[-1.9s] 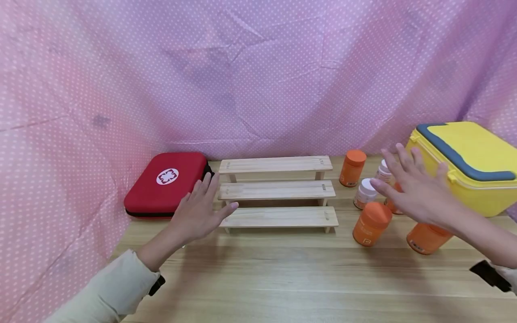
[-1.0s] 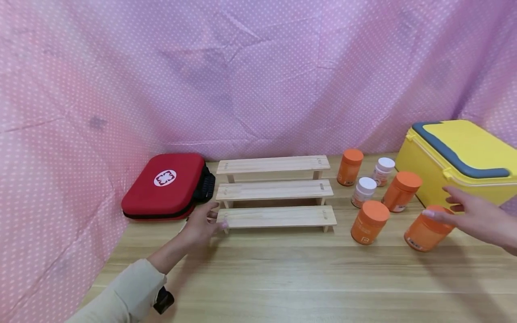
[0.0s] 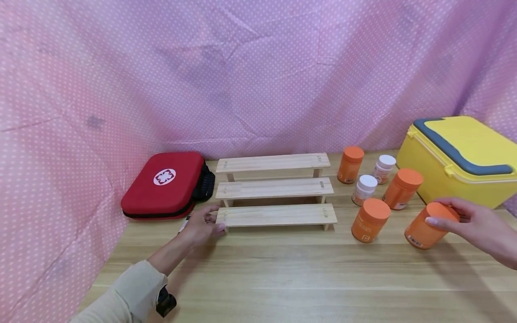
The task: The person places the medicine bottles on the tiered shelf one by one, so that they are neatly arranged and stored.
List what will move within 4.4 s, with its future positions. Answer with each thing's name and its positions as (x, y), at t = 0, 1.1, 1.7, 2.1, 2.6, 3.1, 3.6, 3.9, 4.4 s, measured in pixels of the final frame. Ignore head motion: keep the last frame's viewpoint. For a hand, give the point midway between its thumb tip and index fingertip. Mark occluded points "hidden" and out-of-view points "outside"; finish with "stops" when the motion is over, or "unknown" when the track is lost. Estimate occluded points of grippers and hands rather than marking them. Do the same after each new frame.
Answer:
orange medicine bottle: (429, 226) (415, 179) (343, 147) (296, 137) (258, 139) (257, 147) stops
right hand: (434, 213) (421, 161) (339, 131) (286, 119) (245, 124) (243, 134) (277, 122) (326, 148) (377, 185)

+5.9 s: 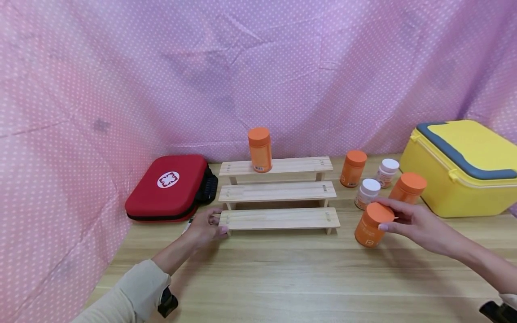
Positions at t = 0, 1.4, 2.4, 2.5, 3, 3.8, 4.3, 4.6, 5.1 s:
orange medicine bottle with B label: (373, 225) (351, 176) (300, 147) stops
right hand: (377, 215) (358, 164) (296, 135) (295, 136) (296, 137) (353, 148) (393, 166) (406, 169) (409, 183)

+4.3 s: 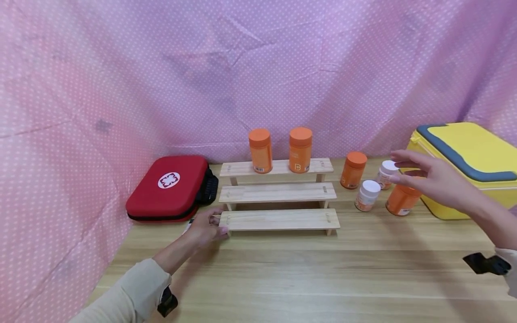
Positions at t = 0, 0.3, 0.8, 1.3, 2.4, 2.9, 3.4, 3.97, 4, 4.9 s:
orange medicine bottle: (404, 197) (404, 197) (406, 195) (404, 194) (411, 168) (335, 168) (282, 175) (265, 178) stops
right hand: (393, 167) (406, 170) (410, 184) (409, 186) (421, 160) (337, 161) (280, 168) (258, 170) stops

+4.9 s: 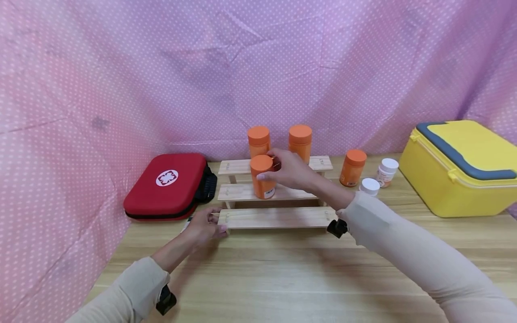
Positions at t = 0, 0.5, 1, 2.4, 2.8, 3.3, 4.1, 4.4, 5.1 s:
small white bottle with orange label: (369, 188) (369, 188) (369, 188) (367, 194) (367, 194) (374, 194) (339, 174) (310, 176) (304, 181)
right hand: (259, 169) (309, 182) (377, 177) (369, 187) (369, 187) (378, 187) (343, 165) (311, 169) (302, 173)

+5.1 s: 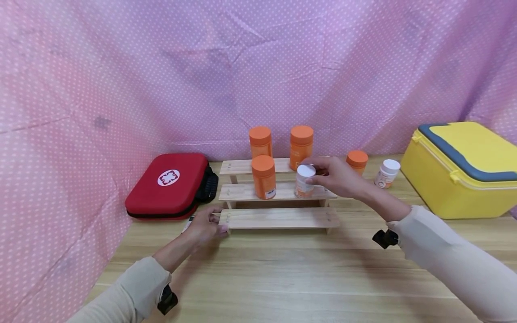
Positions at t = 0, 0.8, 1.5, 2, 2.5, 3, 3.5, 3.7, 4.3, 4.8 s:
small white medicine bottle: (388, 173) (388, 173) (388, 173) (388, 173) (387, 175) (388, 174) (389, 178) (391, 183) (385, 199) (360, 206)
right hand: (303, 174) (353, 190) (390, 194) (393, 157) (388, 159) (386, 164) (389, 169) (392, 173) (386, 193) (360, 199)

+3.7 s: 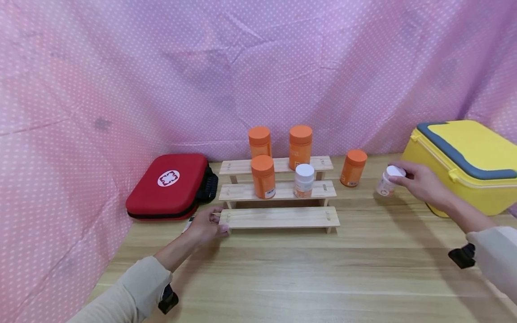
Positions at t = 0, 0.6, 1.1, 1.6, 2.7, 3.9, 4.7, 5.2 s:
small white medicine bottle: (390, 181) (383, 198) (359, 205) (306, 206) (264, 210) stops
right hand: (391, 172) (385, 192) (359, 198) (301, 200) (254, 210) (342, 215) (378, 192) (357, 157)

